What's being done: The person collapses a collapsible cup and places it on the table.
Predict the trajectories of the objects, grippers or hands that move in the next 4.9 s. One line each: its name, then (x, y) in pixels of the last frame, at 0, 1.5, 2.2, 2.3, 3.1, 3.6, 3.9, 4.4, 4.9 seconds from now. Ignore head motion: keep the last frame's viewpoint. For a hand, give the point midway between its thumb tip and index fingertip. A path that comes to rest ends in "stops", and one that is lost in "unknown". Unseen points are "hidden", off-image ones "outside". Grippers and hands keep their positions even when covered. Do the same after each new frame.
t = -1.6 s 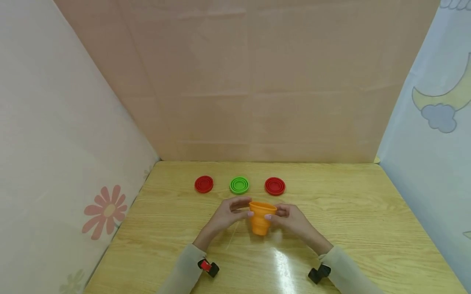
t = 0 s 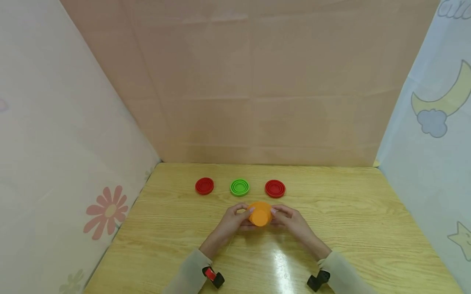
orange collapsible cup: (261, 214) (261, 217) (261, 218) (261, 219) (261, 223) (262, 224) (263, 224) (264, 222) (260, 217)
right hand: (274, 212) (272, 216) (272, 216) (271, 217) (270, 218) (272, 223) (272, 222) (274, 220) (270, 216)

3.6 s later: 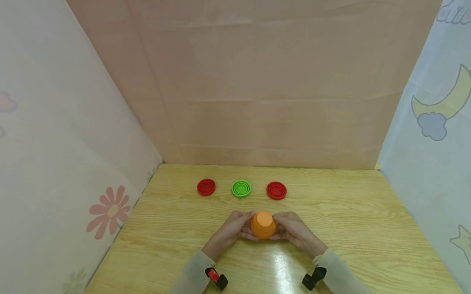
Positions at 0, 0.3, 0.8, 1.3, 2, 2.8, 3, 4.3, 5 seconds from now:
orange collapsible cup: (263, 225) (264, 225) (265, 223) (261, 218) (261, 215) stops

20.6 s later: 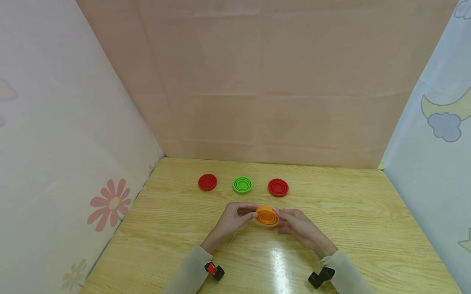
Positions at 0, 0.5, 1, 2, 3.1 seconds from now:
orange collapsible cup: (266, 216) (265, 217) (267, 218) (278, 208) (313, 189)
left hand: (263, 214) (261, 214) (260, 213) (274, 205) (311, 187)
right hand: (276, 215) (279, 217) (279, 219) (293, 210) (330, 189)

